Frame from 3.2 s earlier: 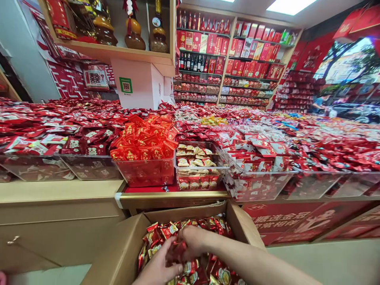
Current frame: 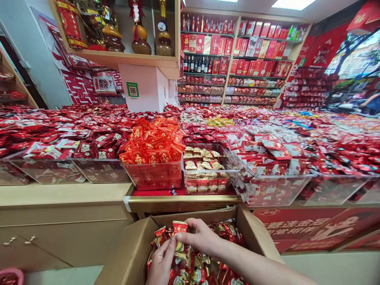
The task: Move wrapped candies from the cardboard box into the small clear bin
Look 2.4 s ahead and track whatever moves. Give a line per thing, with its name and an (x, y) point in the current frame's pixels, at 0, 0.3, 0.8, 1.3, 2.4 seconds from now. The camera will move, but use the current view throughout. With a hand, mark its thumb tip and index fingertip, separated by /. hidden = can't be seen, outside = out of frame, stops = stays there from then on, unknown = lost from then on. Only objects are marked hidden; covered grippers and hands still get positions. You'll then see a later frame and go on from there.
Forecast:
red and gold wrapped candy: (180, 233) (182, 207) (209, 142) hidden hidden
left hand: (177, 237)/(182, 237) (166, 234)/(173, 231) (178, 243)/(181, 243) (182, 248)/(184, 245) (175, 234)/(179, 229)
right hand: (177, 235)/(180, 235) (182, 211)/(181, 204) (207, 143)/(210, 143) (212, 149)/(212, 148) (183, 230)/(184, 235)

